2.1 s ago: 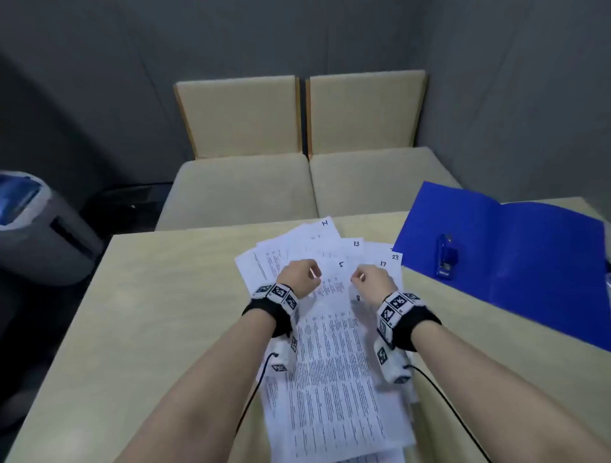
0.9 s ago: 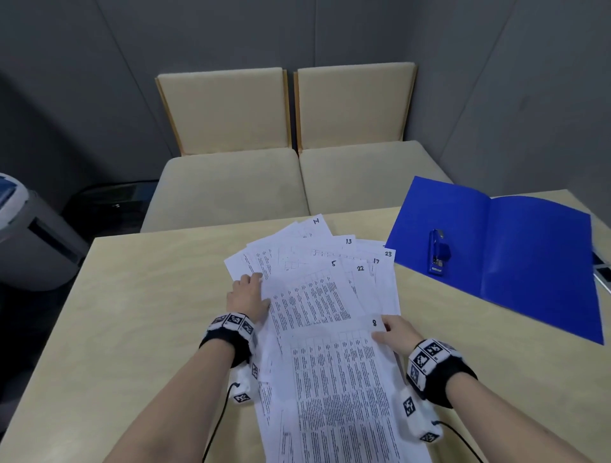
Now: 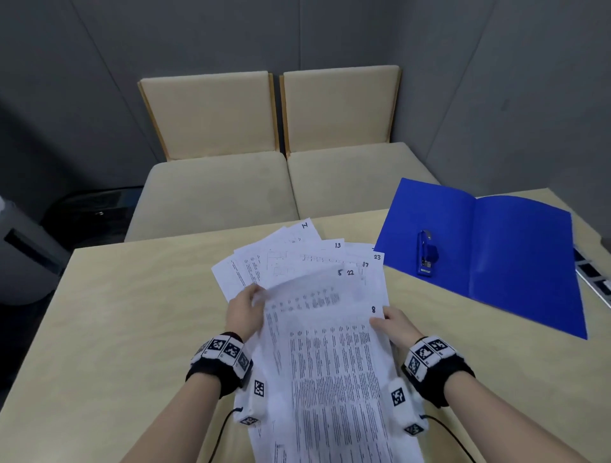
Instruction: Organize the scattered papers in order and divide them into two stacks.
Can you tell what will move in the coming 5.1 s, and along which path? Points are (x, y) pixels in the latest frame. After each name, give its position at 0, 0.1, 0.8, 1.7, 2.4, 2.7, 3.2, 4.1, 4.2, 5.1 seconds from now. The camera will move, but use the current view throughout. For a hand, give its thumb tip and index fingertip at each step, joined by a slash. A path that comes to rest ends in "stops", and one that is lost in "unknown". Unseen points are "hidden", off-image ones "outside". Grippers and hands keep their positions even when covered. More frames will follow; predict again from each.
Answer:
printed sheet numbered 8: (339, 396) (340, 391) (330, 374) (346, 384) (335, 362) (332, 357) (331, 361) (327, 357) (329, 361) (475, 367)
printed sheet numbered 5: (310, 339) (293, 314) (325, 388) (356, 398) (337, 381) (330, 372) (331, 377) (327, 371) (331, 375) (480, 381)
printed sheet numbered 3: hidden hidden (301, 349) (303, 355) (249, 257) (236, 265) (254, 258) (327, 385) (330, 392) (480, 392)
printed sheet numbered 22: (320, 339) (320, 339) (320, 339) (320, 339) (320, 339) (320, 339) (320, 339) (320, 339) (320, 339) (331, 345)
left hand: (260, 297)/(266, 298) (237, 270)/(243, 269) (280, 308)/(284, 312) (271, 310)/(262, 301) (200, 207)/(208, 197) (174, 190)/(185, 179) (170, 217)/(172, 207) (285, 311)/(294, 305) (295, 302)/(291, 296) (304, 324)/(280, 274)
right hand: (371, 322)/(369, 325) (378, 322)/(370, 321) (377, 313)/(375, 307) (381, 337)/(375, 322) (381, 322)/(370, 313) (385, 322)/(375, 314) (381, 320)/(376, 320) (361, 314)/(362, 315) (374, 329)/(368, 318) (455, 306)/(457, 289)

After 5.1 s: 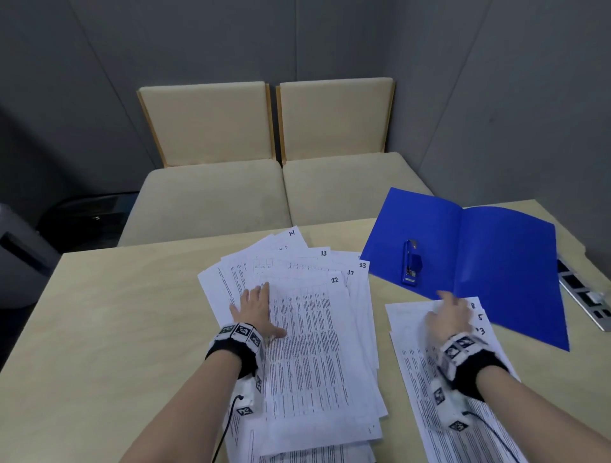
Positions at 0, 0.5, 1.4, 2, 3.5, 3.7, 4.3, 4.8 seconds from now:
printed sheet numbered 8: (453, 377) (454, 371) (454, 371) (454, 371) (456, 374) (462, 374) (461, 371) (469, 374)
printed sheet numbered 22: (307, 353) (301, 351) (309, 404) (300, 370) stops
printed sheets numbered 9 and 10: hidden hidden (304, 358) (300, 358) (279, 280) (288, 278) (302, 193) (365, 224)
left hand: (287, 331)/(265, 281) (269, 296)/(273, 282) (273, 322)/(271, 292) (274, 324)/(267, 300) (234, 264)/(238, 257) (251, 255)/(259, 247) (254, 159)/(247, 152) (319, 196)/(313, 195)
right hand: (437, 315)/(440, 298) (343, 334)/(344, 320) (354, 340)/(360, 339) (344, 309)/(348, 310) (425, 320)/(410, 297) (431, 325)/(414, 297) (428, 332)/(421, 311) (435, 324)/(442, 318)

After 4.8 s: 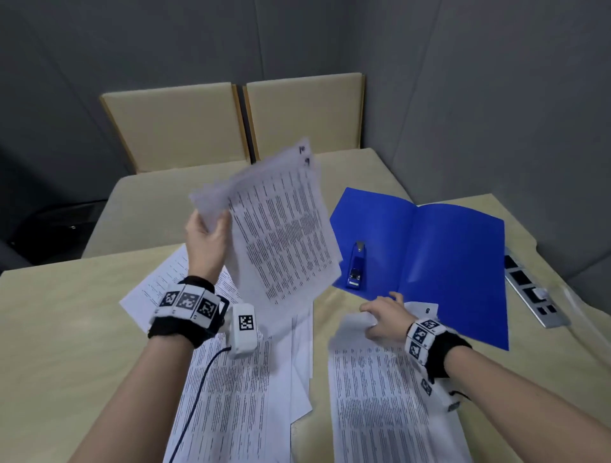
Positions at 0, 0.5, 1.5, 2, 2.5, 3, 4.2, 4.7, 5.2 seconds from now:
printed sheet numbered 8: (396, 380) (397, 368) (377, 375) (363, 373) stops
printed sheet numbered 5: hidden hidden (382, 389) (367, 385) stops
printed sheet numbered 3: (390, 401) (390, 391) (381, 404) (371, 397) stops
printed sheet numbered 22: (234, 396) (234, 396) (234, 396) (233, 390) (199, 417) (186, 442) outside stops
printed sheets numbered 9 and 10: (277, 234) (346, 334) (363, 353) (354, 353) stops
printed sheet numbered 11: (186, 301) (186, 301) (186, 301) (186, 301) (186, 301) (191, 304) (97, 408) (108, 388) (172, 351)
printed sheet numbered 12: hidden hidden hidden hidden hidden hidden (219, 374) (231, 372) (201, 341)
left hand: (229, 207)/(225, 205) (309, 302)/(307, 296) (312, 310)/(304, 289) (231, 352)/(214, 305) (222, 349)/(214, 353) (187, 332)/(130, 319) (21, 443)/(23, 441) (35, 423)/(43, 413) (102, 365)/(112, 355)
right hand: (370, 330)/(374, 323) (364, 325)/(360, 320) (351, 340)/(338, 301) (282, 344)/(287, 329) (273, 352)/(284, 348) (286, 364)/(283, 355) (263, 333)/(273, 338) (245, 330)/(274, 303) (233, 291)/(239, 287)

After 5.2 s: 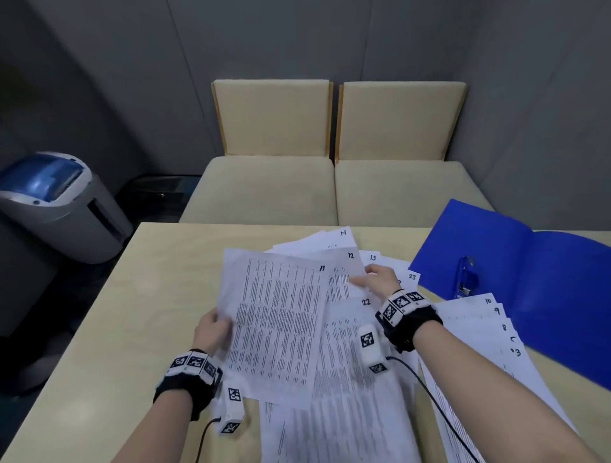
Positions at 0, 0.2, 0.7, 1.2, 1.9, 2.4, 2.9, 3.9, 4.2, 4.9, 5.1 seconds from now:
printed sheet numbered 11: (274, 323) (292, 320) (301, 334) (293, 323) (292, 307) (298, 339) (298, 341) (298, 331) (296, 332) (305, 333) (296, 329)
printed sheet numbered 12: (315, 320) (302, 310) (303, 324) (296, 329) hidden hidden (301, 327) (303, 317) (301, 318) (310, 322) (300, 319)
printed sheet numbered 13: (331, 312) (331, 312) (331, 312) (331, 312) (331, 312) (331, 312) (331, 312) (338, 215) (351, 184) (312, 305) (305, 311)
left hand: (225, 321)/(229, 313) (246, 311)/(250, 311) (263, 323)/(259, 311) (258, 328)/(254, 317) (253, 308)/(252, 298) (258, 281)/(245, 280) (268, 287)/(265, 286) (267, 285)/(267, 282) (263, 286)/(267, 284) (277, 284)/(275, 280) (270, 286)/(268, 284)
right hand: (351, 279)/(357, 277) (345, 276)/(347, 274) (348, 301)/(340, 288) (349, 331)/(358, 319) (351, 282)/(360, 283) (329, 283)/(334, 290) (332, 295)/(332, 289) (402, 178)/(409, 179) (433, 170)/(439, 171) (361, 260)/(365, 258) (366, 242)/(361, 242)

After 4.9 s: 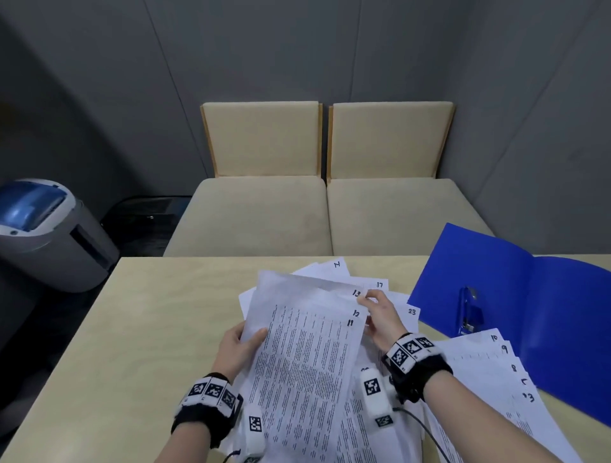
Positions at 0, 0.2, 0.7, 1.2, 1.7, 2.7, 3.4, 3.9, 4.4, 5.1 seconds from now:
printed sheet numbered 22: (327, 444) (327, 444) (327, 444) (327, 444) (327, 444) outside outside (333, 436) stops
printed sheet numbered 11: (298, 382) (289, 379) (287, 377) (280, 369) (271, 362) (191, 431) outside (158, 447) stops
printed sheet numbered 12: (304, 370) (293, 366) (291, 364) (285, 357) (278, 351) (192, 420) (164, 457) (166, 431) stops
printed sheet numbered 13: (305, 348) (298, 353) (296, 350) (283, 338) (281, 328) (194, 409) (164, 445) (172, 416) stops
printed sheet numbered 14: (309, 323) (309, 323) (306, 320) (334, 214) (322, 284) (199, 392) (175, 426) (176, 407) stops
printed sheet numbered 16: (325, 383) (325, 383) (325, 383) (325, 383) (324, 382) (323, 380) (322, 384) (324, 370) (325, 373) (326, 381)
printed sheet numbered 17: (344, 348) (344, 348) (344, 348) (344, 348) (344, 348) (344, 348) (344, 348) (344, 348) (344, 334) (327, 349)
left hand: (266, 330)/(265, 324) (259, 332)/(257, 328) (259, 332)/(257, 325) (242, 328)/(241, 314) (233, 320)/(233, 302) (136, 411)/(138, 393) (197, 370)/(182, 346) (314, 346)/(307, 298) (289, 331)/(289, 311) (288, 326)/(280, 317)
right hand: (357, 300)/(360, 297) (361, 278)/(356, 279) (338, 264)/(334, 268) (411, 196)/(413, 200) (381, 254)/(383, 258) (311, 405)/(311, 357) (371, 387)/(378, 386) (392, 341)/(394, 331) (377, 325)/(382, 326) (373, 334)/(367, 333)

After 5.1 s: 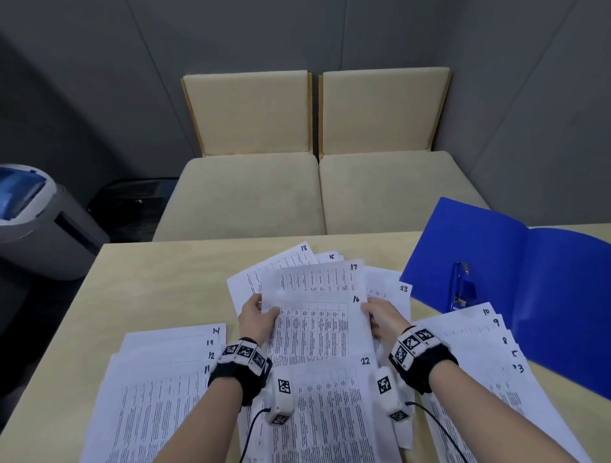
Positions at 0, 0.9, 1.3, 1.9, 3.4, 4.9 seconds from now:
printed sheet numbered 16: (317, 361) (309, 358) (307, 359) (300, 354) (245, 279) (311, 371)
printed sheet numbered 17: (317, 329) (306, 329) (302, 333) (291, 333) (237, 256) (301, 347)
printed sheet numbered 18: (283, 307) (301, 314) (302, 323) (288, 321) (234, 236) (300, 326)
printed sheet numbered 15: hidden hidden hidden (315, 314) (400, 181) (324, 393)
left hand: (278, 308)/(270, 299) (256, 279)/(260, 279) (278, 306)/(263, 293) (251, 326)/(239, 305) (191, 242)/(180, 236) (261, 344)/(253, 313)
right hand: (365, 313)/(358, 312) (350, 307)/(345, 309) (342, 311)/(347, 309) (334, 257)/(328, 256) (498, 145)/(500, 145) (345, 330)/(348, 303)

